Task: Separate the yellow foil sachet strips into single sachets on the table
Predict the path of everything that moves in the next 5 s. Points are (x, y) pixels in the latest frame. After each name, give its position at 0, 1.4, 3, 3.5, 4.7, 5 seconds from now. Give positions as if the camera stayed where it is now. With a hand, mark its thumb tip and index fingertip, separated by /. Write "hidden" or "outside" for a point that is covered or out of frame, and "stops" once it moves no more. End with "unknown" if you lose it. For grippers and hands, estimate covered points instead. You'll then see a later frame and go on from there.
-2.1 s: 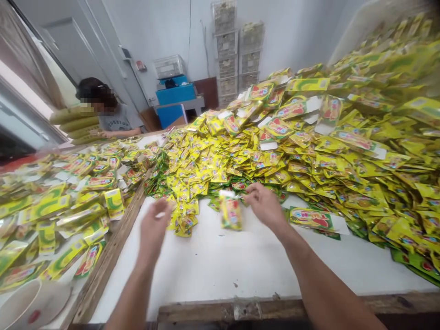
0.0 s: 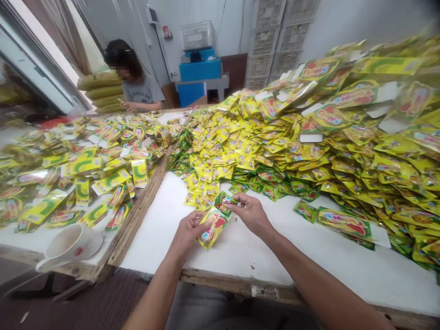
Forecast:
yellow-green printed carton: (213, 226) (201, 223) hidden hidden hidden hidden
left hand: (213, 224)/(208, 218) (200, 216)/(201, 209) (144, 132)/(128, 128) (195, 160)/(191, 155) (17, 236)/(12, 247) (39, 230)/(36, 241)
right hand: (226, 203)/(230, 206) (218, 206)/(217, 208) (225, 196)/(224, 197) (226, 196)/(224, 197) (127, 206)/(140, 179) (117, 208)/(135, 177)

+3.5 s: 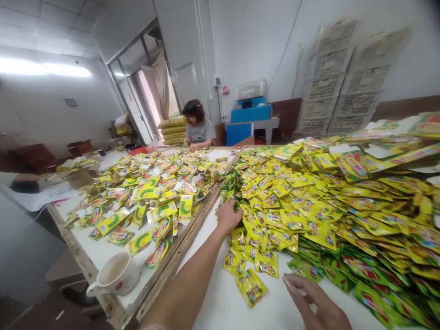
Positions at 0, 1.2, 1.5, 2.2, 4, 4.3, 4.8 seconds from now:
left hand: (240, 208)/(235, 200) (83, 244)/(77, 250) (97, 241)/(91, 250) (131, 221)/(122, 209) unknown
right hand: (286, 282)/(281, 279) (166, 248)/(183, 218) (155, 241)/(178, 211) (170, 231)/(181, 202) (268, 228)/(261, 226) (311, 286)/(290, 273) (331, 290)/(323, 277)

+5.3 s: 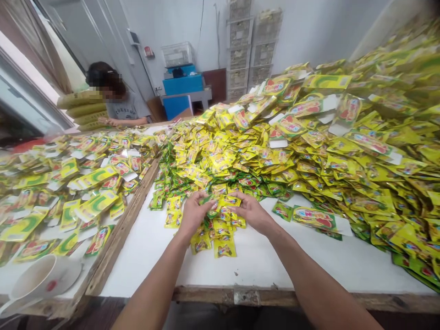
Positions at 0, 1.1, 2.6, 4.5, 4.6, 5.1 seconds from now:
small bunch of yellow sachets: (225, 205) (239, 195) (252, 191) hidden hidden hidden
yellow-green printed carton: hidden hidden (234, 204) (102, 169) hidden hidden
left hand: (215, 199)/(210, 200) (238, 197)/(230, 194) (237, 201)/(237, 196) (132, 161)/(120, 161) (158, 168)/(151, 171) (238, 198)/(232, 195)
right hand: (226, 205)/(224, 198) (233, 199)/(235, 198) (246, 191)/(247, 185) (251, 218)/(255, 208) (251, 222)/(253, 210) (257, 190)/(262, 194)

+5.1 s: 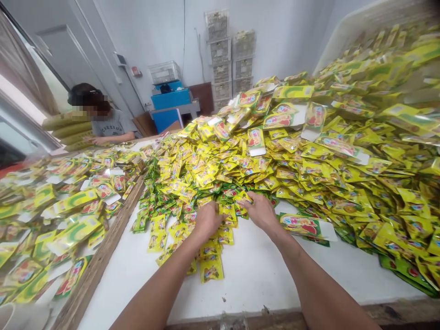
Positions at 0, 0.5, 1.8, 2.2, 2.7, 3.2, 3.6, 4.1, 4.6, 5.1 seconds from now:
yellow-green printed carton: (256, 141) (256, 141) (256, 127) (213, 215) (222, 209) (220, 217) (221, 226) (219, 223) stops
small bunch of yellow sachets: (242, 198) (244, 191) hidden (229, 211) (245, 195) (241, 204) (238, 209) (234, 205) (225, 205) (226, 208)
left hand: (224, 211)/(218, 208) (227, 193)/(227, 193) (205, 202)/(198, 196) (209, 218)/(210, 209) (215, 211)/(209, 214) (219, 216)/(218, 210) (222, 217)/(222, 211) (219, 213)/(219, 209) (214, 211)/(216, 208) (215, 212)/(218, 210)
right hand: (241, 202)/(246, 205) (243, 191)/(246, 196) (247, 140)/(250, 138) (223, 216)/(221, 213) (241, 193)/(242, 193) (236, 208)/(237, 209) (235, 210)/(234, 211) (228, 204)/(234, 209) (226, 206)/(231, 208) (226, 207)/(232, 210)

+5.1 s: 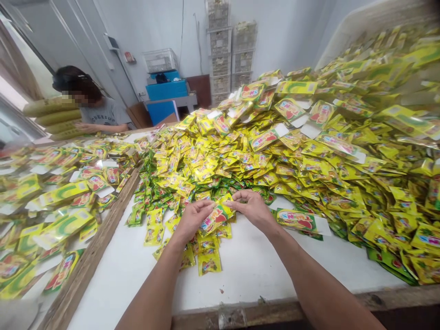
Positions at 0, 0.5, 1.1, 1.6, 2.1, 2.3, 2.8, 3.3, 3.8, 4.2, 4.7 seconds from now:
yellow-green printed carton: (215, 218) (216, 221) (216, 205) hidden hidden hidden hidden hidden hidden hidden hidden
left hand: (215, 207)/(217, 205) (216, 209)/(219, 207) (220, 209)/(223, 203) (101, 179)/(66, 176) (184, 205)/(182, 204) (179, 202)/(177, 205) (207, 213)/(206, 214) (200, 205)/(192, 198) (223, 206)/(217, 204) (222, 183)/(218, 175) (211, 110)/(203, 110)
right hand: (225, 202)/(232, 205) (225, 204)/(232, 206) (216, 207)/(216, 206) (226, 215)/(218, 202) (228, 203)/(230, 206) (222, 206)/(227, 209) (219, 203)/(224, 204) (219, 203)/(224, 206) (222, 202)/(223, 203) (224, 202)/(224, 200) unknown

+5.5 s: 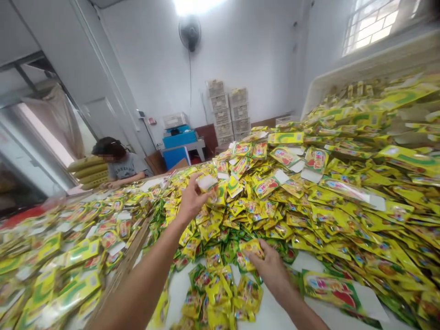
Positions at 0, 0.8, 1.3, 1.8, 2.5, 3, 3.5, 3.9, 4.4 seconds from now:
small bunch of yellow sachets: (250, 254) (248, 252) (236, 275) (234, 270) hidden hidden hidden hidden hidden
yellow-green printed carton: (208, 188) (208, 269) (218, 289) (221, 303) (216, 296) (217, 302) (214, 300) hidden hidden
yellow-green printed carton: hidden hidden hidden hidden hidden hidden hidden (223, 262) (209, 290)
left hand: (211, 194)/(205, 177) (214, 273)/(208, 257) (218, 282)/(220, 276) (222, 287)/(222, 280) (215, 284)/(215, 272) (218, 286)/(218, 277) (215, 289)/(212, 277) (164, 260)/(155, 253) (213, 286)/(206, 270)
right hand: (245, 248)/(248, 243) (239, 251)/(243, 249) (232, 270)/(230, 269) (228, 270)/(236, 275) (226, 272)/(235, 275) (227, 275)/(225, 274) (232, 279)/(222, 258) (232, 278)/(225, 274) (254, 271)/(258, 262)

